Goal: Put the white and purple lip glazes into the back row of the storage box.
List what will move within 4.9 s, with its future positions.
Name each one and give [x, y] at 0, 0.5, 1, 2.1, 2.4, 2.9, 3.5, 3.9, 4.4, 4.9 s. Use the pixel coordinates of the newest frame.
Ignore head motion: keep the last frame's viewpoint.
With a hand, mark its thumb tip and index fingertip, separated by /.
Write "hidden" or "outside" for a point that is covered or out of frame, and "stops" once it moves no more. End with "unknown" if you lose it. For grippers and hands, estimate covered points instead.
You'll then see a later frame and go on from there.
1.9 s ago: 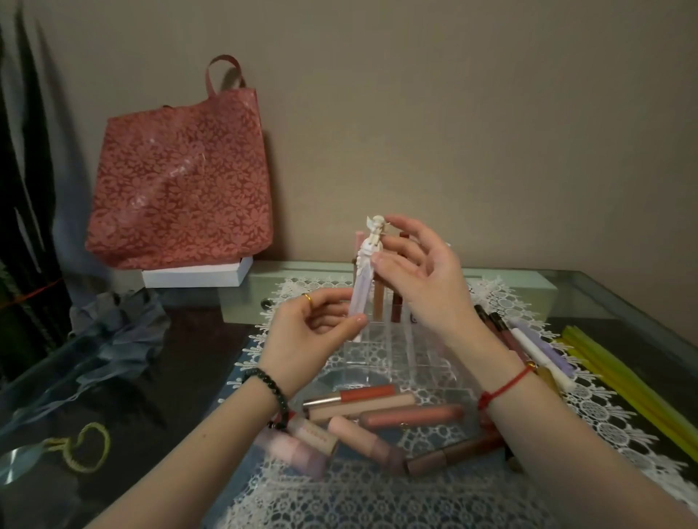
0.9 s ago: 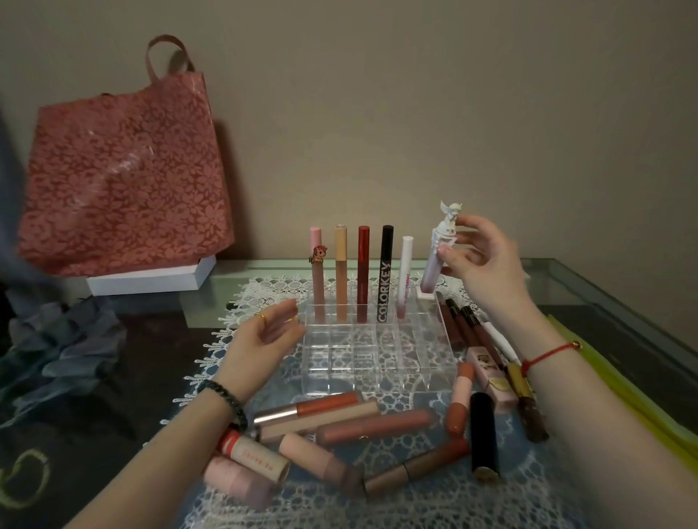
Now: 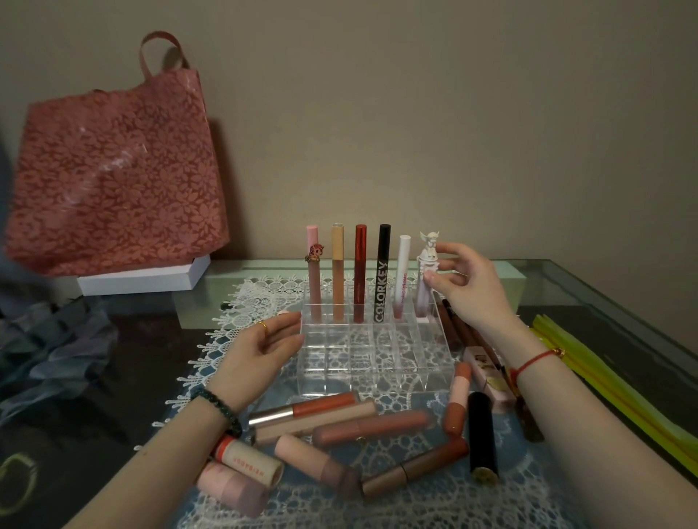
pink lip glaze with black cap: [477, 333] [477, 333] [477, 333] [475, 330] [483, 310] [422, 258] [313, 275] [314, 284] [315, 296] [314, 296]
left hand: [300, 338]/[303, 309] [302, 338]/[302, 310] [303, 337]/[305, 309] [302, 338]/[305, 310] [303, 337]/[307, 311] [302, 316]/[299, 286] [311, 310]/[307, 280] [318, 305]/[316, 289] stops
right hand: [422, 271]/[428, 241] [428, 261]/[439, 232] [470, 255]/[472, 234] [459, 302]/[479, 308] [469, 274]/[474, 276] [427, 213]/[432, 202] [318, 244]/[321, 232] [315, 253]/[318, 239] [314, 264]/[317, 250] [311, 265]/[316, 256]

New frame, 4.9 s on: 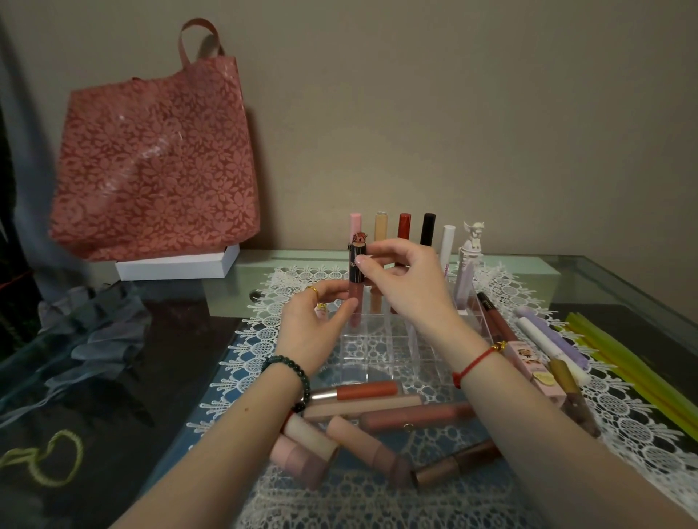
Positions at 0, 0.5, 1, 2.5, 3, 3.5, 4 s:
red-brown lip glaze with black cap: [496, 319] [496, 319] [496, 319] [499, 311] [532, 230] [412, 239] [383, 279]
left hand: [358, 298]/[356, 282] [356, 296]/[355, 281] [349, 283]/[343, 260] [337, 295]/[331, 272] [341, 307]/[336, 284] [344, 319]/[341, 293] [345, 323]/[341, 297]
right hand: [355, 253]/[359, 244] [357, 257]/[363, 248] [435, 223]/[437, 216] [487, 309]/[495, 303] [522, 235]/[530, 208] [403, 243]/[413, 215] [374, 279]/[388, 252]

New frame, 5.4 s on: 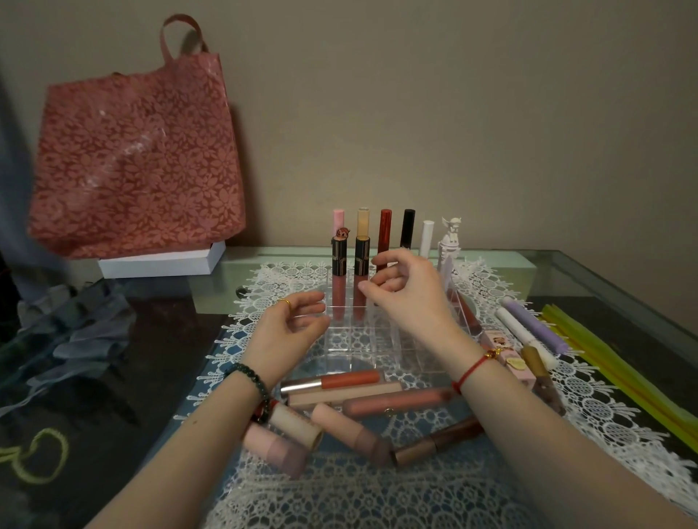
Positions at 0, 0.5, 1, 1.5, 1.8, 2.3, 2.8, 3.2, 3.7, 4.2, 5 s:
brown lip glaze with clear cap: [468, 312] [468, 312] [468, 312] [467, 304] [494, 278] [509, 212] [414, 232] [400, 259] [394, 268] [391, 276] [391, 276]
left hand: [329, 315]/[328, 290] [330, 316]/[328, 292] [328, 316]/[330, 293] [328, 316]/[330, 293] [330, 314]/[329, 293] [376, 256]/[380, 229] [409, 238]/[407, 209] [389, 268]/[398, 232] [388, 294]/[386, 256] [384, 298]/[383, 262] [383, 297]/[378, 261]
right hand: [358, 277]/[369, 255] [462, 234]/[475, 215] [464, 300]/[471, 286] [460, 314]/[471, 298] [499, 280]/[500, 269] [489, 238]/[476, 218] [400, 258]/[396, 230] [389, 273]/[382, 252] [383, 283]/[378, 261] [381, 280]/[377, 258] [384, 281]/[387, 256]

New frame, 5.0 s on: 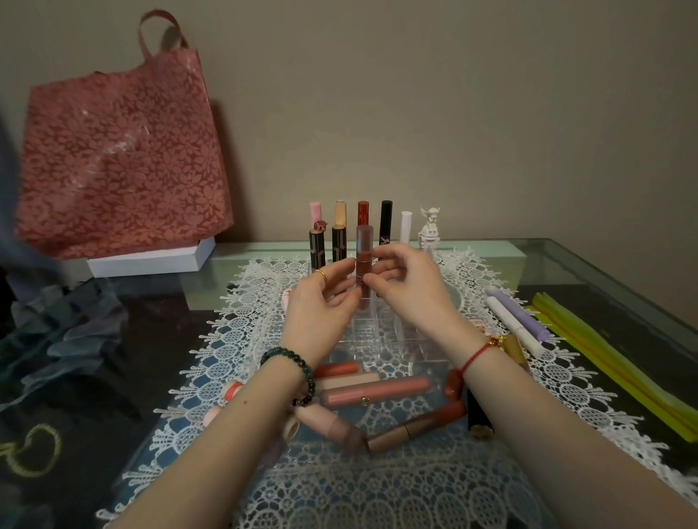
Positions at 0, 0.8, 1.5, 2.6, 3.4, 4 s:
lavender lip glaze tube: [520, 314] [520, 314] [534, 314] [413, 260] [391, 264] [390, 272]
left hand: [360, 288]/[356, 252] [369, 297]/[372, 259] [424, 317]/[428, 282] [408, 297]/[402, 274] [374, 289]/[385, 251] [372, 291]/[385, 256]
right hand: [363, 273]/[367, 248] [509, 280]/[511, 263] [540, 323]/[535, 311] [407, 248]/[413, 214] [384, 253]/[390, 226] [382, 261]/[388, 237]

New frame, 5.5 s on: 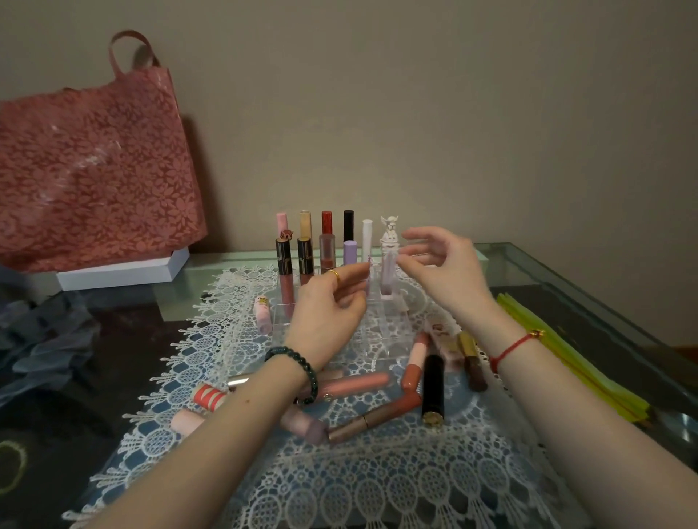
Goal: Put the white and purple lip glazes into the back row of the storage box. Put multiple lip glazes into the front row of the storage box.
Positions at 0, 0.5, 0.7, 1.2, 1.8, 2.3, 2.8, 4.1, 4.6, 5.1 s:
red lip glaze with metallic cap: [375, 418] [375, 418] [375, 418] [375, 418] [376, 404] [356, 287] [374, 245] [368, 282] stops
left hand: [361, 291]/[371, 257] [432, 307]/[442, 272] [437, 322]/[443, 288] [408, 438]/[396, 383] [378, 416]/[379, 398] [332, 275]/[330, 241] [274, 298]/[259, 269] [286, 336]/[280, 298] [286, 332]/[276, 289] [262, 386]/[262, 377]
right hand: [395, 252]/[399, 232] [477, 280]/[483, 259] [473, 304]/[476, 284] [427, 334]/[422, 316] [371, 413]/[354, 390] [356, 302]/[344, 280] [367, 244]/[375, 226] [367, 281]/[369, 267] [370, 274]/[382, 245] [273, 370]/[262, 353]

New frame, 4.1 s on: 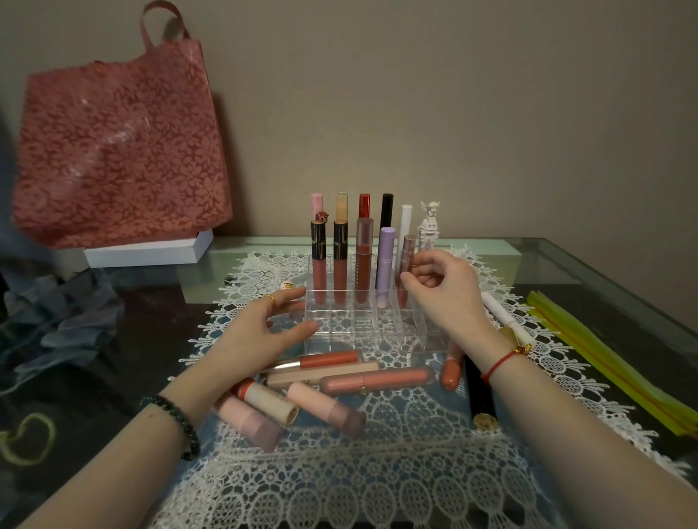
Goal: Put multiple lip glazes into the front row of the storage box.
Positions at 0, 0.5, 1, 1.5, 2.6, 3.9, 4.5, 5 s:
slim beige lip glaze tube: [322, 374] [322, 374] [322, 374] [308, 375] [453, 217] [430, 264] stops
left hand: [319, 323]/[312, 284] [319, 319]/[309, 274] [297, 373]/[297, 365] [294, 383]/[304, 369] [314, 339]/[309, 293] stops
right hand: [403, 270]/[405, 256] [408, 262]/[422, 232] [309, 358]/[296, 339] [323, 362]/[316, 360] [439, 234]/[448, 217] [423, 273]/[425, 261] stops

